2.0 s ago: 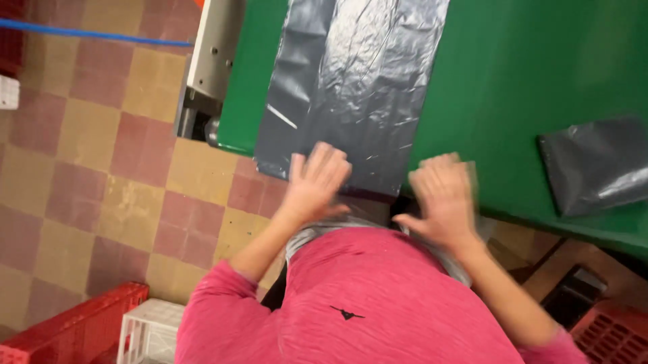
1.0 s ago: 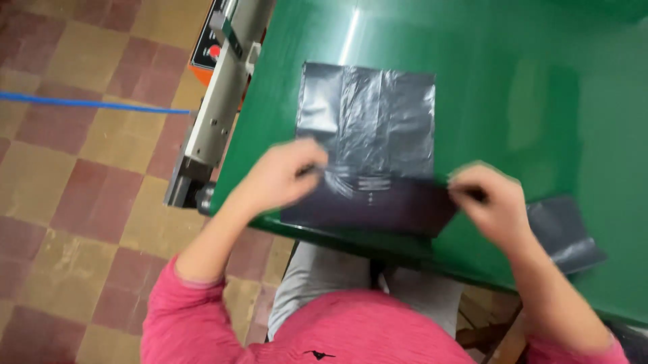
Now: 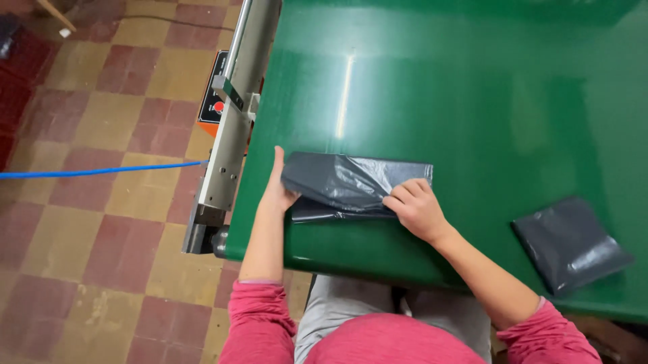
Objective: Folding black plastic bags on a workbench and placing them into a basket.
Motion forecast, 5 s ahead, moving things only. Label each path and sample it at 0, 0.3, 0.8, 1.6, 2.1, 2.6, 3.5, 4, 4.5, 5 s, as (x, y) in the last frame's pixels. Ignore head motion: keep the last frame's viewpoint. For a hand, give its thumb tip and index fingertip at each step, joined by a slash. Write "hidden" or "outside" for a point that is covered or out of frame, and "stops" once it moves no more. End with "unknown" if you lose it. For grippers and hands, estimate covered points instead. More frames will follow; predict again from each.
black plastic bag: (356, 186) (358, 196) (385, 208) (563, 256) (605, 256) (585, 247) outside outside stops
left hand: (277, 148)/(307, 157) (314, 223)/(295, 192) (373, 194)/(369, 203) (567, 247)/(553, 237) (622, 237)/(605, 220) (606, 237)/(589, 221) outside outside (538, 347)/(568, 328) (568, 338)/(592, 335)
right hand: (396, 205)/(387, 202) (404, 220)/(396, 215) (385, 257)/(376, 241) (591, 275)/(639, 275) outside (641, 277)/outside outside outside outside outside/(622, 355)

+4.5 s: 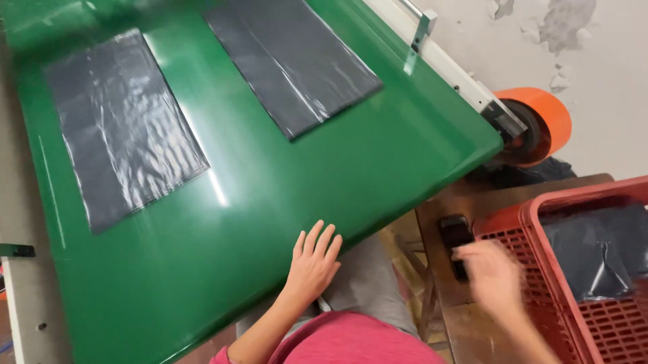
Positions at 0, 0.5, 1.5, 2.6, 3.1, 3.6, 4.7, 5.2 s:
black plastic bag: (292, 59) (352, 151) (338, 166) (342, 175) (352, 177) (352, 172) (339, 190) (339, 190)
black plastic bag: (127, 126) (127, 126) (127, 126) (127, 126) (127, 126) (127, 126) (127, 262) (186, 224)
left hand: (337, 265)/(339, 237) (345, 243)/(351, 230) (277, 135)/(269, 132) (301, 228)/(295, 211) (318, 153)/(328, 173) (335, 161)/(320, 166) outside/(137, 360) (88, 222)/(83, 219)
right hand: (471, 253)/(464, 251) (418, 238)/(422, 219) (355, 123)/(352, 99) (343, 221)/(335, 198) (370, 203)/(363, 201) (371, 179)/(381, 169) (218, 340)/(200, 340) (190, 165)/(196, 160)

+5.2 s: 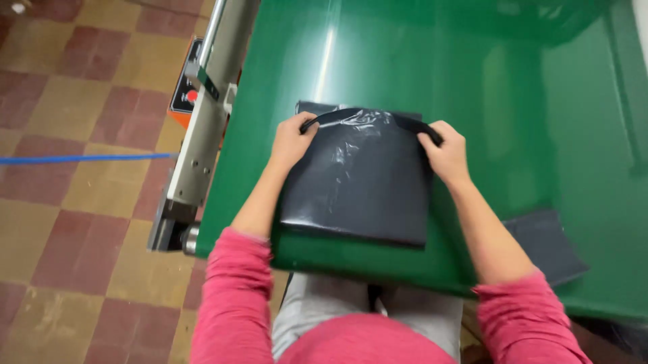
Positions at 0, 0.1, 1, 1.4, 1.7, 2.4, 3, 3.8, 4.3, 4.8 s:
black plastic bag: (359, 174) (357, 177) (348, 194) (348, 197) (350, 217) (361, 198) (555, 250) (565, 269) outside outside
left hand: (318, 129)/(314, 123) (315, 118)/(314, 112) (270, 168)/(281, 161) (293, 234)/(291, 228) (347, 243)/(341, 238) (366, 187)/(354, 176) (580, 226)/(573, 213) (618, 280)/(632, 265) (405, 216)/(414, 208) unknown
right hand: (420, 135)/(425, 134) (401, 126)/(405, 117) (391, 229)/(388, 223) (352, 257)/(343, 233) (349, 268)/(341, 252) (390, 218)/(381, 209) (594, 277)/(638, 283) (638, 303)/outside outside outside

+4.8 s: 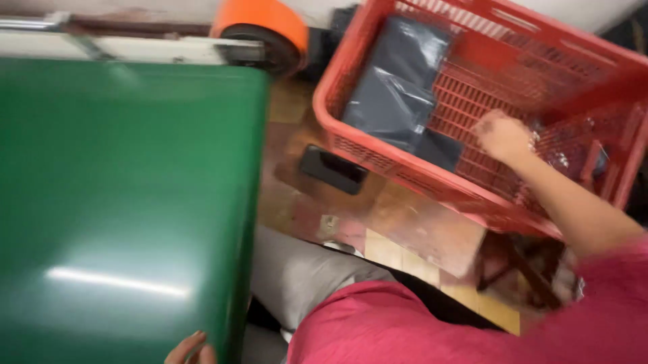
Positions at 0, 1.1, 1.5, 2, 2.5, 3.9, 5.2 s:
black plastic bag: hidden (197, 227) (152, 259) (180, 213) (153, 231) (194, 231) (173, 339)
right hand: (476, 134)/(476, 134) (326, 243)/(313, 230) (256, 176)/(244, 170) (162, 153)/(142, 133) (142, 179)/(128, 177) (226, 217)/(221, 209) outside

